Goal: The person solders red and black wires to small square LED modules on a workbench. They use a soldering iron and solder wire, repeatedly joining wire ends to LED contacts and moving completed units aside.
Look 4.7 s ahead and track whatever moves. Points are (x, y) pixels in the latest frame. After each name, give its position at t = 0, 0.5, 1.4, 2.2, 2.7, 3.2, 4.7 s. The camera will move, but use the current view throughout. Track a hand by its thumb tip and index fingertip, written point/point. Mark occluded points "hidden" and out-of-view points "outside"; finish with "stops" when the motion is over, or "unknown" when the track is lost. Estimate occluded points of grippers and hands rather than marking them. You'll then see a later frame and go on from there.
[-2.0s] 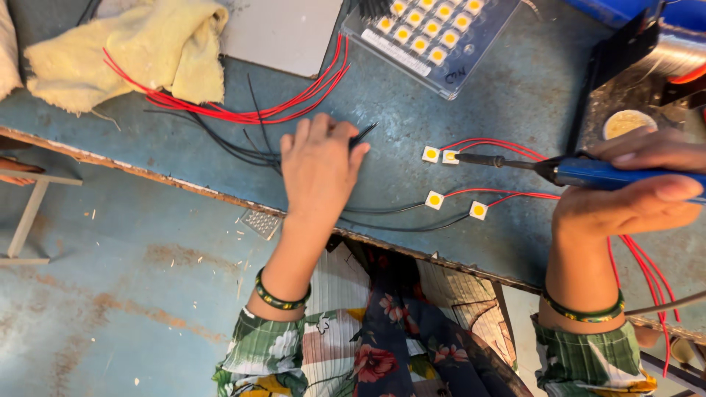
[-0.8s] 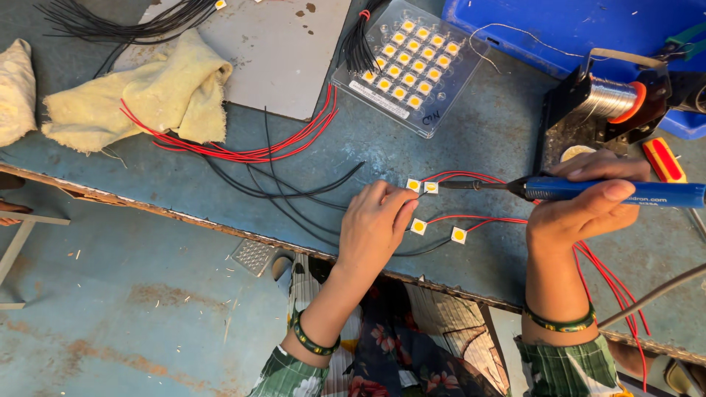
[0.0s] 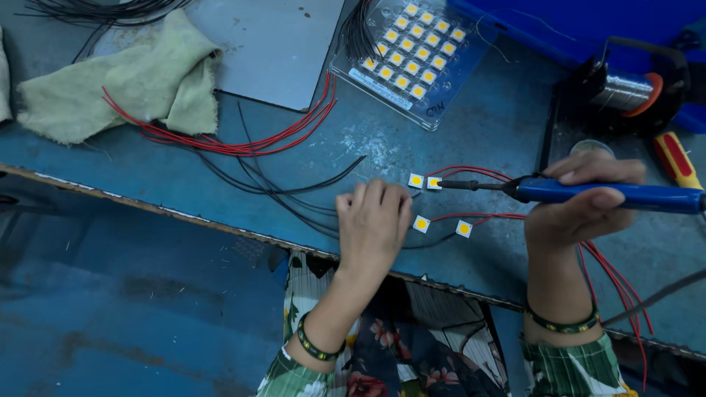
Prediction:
blue soldering iron: (568, 192) (565, 192) (551, 185) (548, 184) (542, 184) (539, 187) (531, 185)
left hand: (410, 201)/(403, 196) (397, 195)/(392, 189) (416, 202)/(410, 197) (416, 202)/(412, 195) (417, 203)/(413, 196) (418, 204)/(414, 197) (418, 197)/(411, 193)
right hand: (605, 200)/(579, 174) (605, 197)/(575, 174) (576, 188)/(561, 167) (568, 188)/(556, 165) (557, 189)/(546, 169) (552, 191)/(545, 170) (536, 187)/(538, 169)

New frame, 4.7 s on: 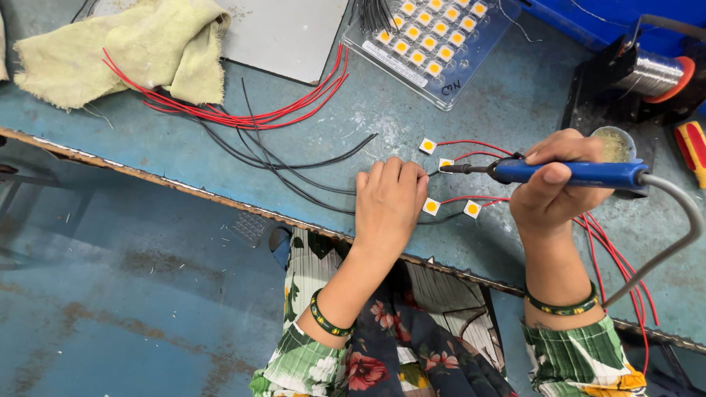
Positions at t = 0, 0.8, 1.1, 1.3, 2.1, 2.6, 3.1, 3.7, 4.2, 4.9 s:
blue soldering iron: (546, 172) (557, 177) (572, 175) (577, 171) (620, 123) (529, 124) (522, 125) (516, 126) (503, 141) (513, 138)
black wire: (288, 168) (288, 168) (288, 168) (288, 168) (304, 162) (318, 165) stops
left hand: (426, 182)/(419, 177) (431, 180)/(423, 178) (433, 181)/(423, 174) (392, 162)/(379, 149) (396, 149)/(391, 143) (409, 159)/(404, 156) (409, 158)/(403, 156) (410, 159)/(406, 154) stops
right hand: (552, 174)/(554, 156) (571, 179)/(562, 158) (596, 178)/(586, 152) (609, 174)/(592, 150) (698, 114)/(641, 113) (538, 114)/(525, 114) (526, 115)/(516, 116) (521, 115)/(513, 119) (501, 132)/(502, 130) (522, 127)/(516, 127)

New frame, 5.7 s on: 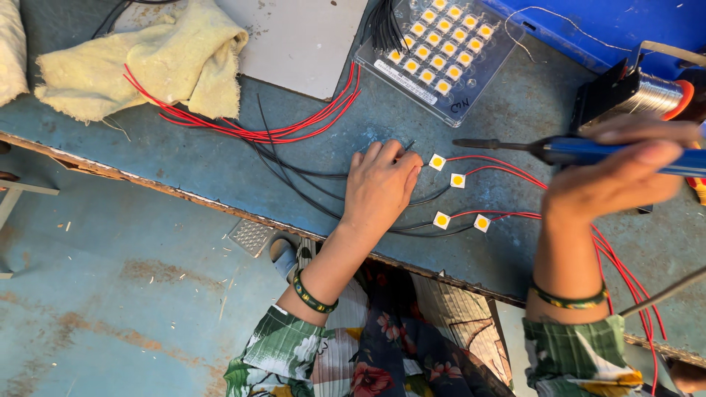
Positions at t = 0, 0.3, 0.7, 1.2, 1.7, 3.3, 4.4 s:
blue soldering iron: (585, 151) outside outside outside outside outside hidden
bunch of wired LED modules: (455, 196) (455, 196) (455, 196) (453, 203) (447, 208) outside outside
black wire: (342, 200) (342, 200) (342, 200) (343, 206) (322, 206) hidden hidden
black wire: (329, 175) (319, 177) (305, 180) (316, 178) (308, 187) hidden hidden
left hand: (418, 170)/(415, 169) (409, 174)/(408, 169) (397, 177)/(393, 170) (416, 188)/(403, 173) (385, 220)/(380, 203) outside outside
right hand: (654, 155)/(621, 137) outside outside (695, 147)/outside (530, 253)/(540, 241) (342, 253)/(355, 192) (374, 220)/(365, 197)

